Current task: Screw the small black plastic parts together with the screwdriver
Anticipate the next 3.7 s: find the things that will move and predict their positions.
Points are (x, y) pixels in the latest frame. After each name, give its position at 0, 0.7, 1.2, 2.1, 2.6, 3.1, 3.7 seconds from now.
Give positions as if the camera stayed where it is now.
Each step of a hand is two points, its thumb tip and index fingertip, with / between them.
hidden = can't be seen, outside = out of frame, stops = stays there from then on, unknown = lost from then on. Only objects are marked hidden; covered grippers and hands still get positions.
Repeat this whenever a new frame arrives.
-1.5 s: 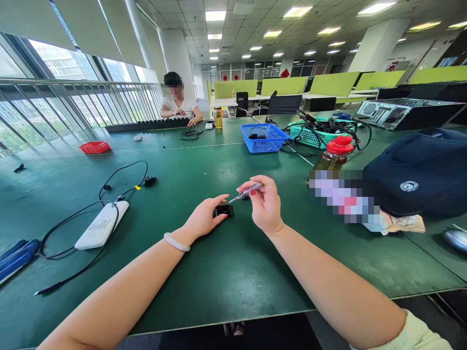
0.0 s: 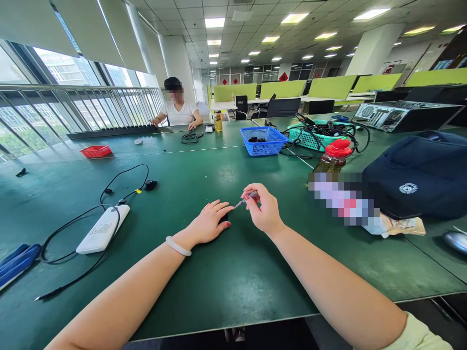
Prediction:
black rectangular plastic part: (222, 216) hidden hidden (140, 205) stops
left hand: (230, 222)/(234, 208) (150, 208)/(151, 198) (147, 204)/(149, 190) (140, 192)/(139, 185) (132, 199)/(137, 192) (133, 200)/(139, 195) unknown

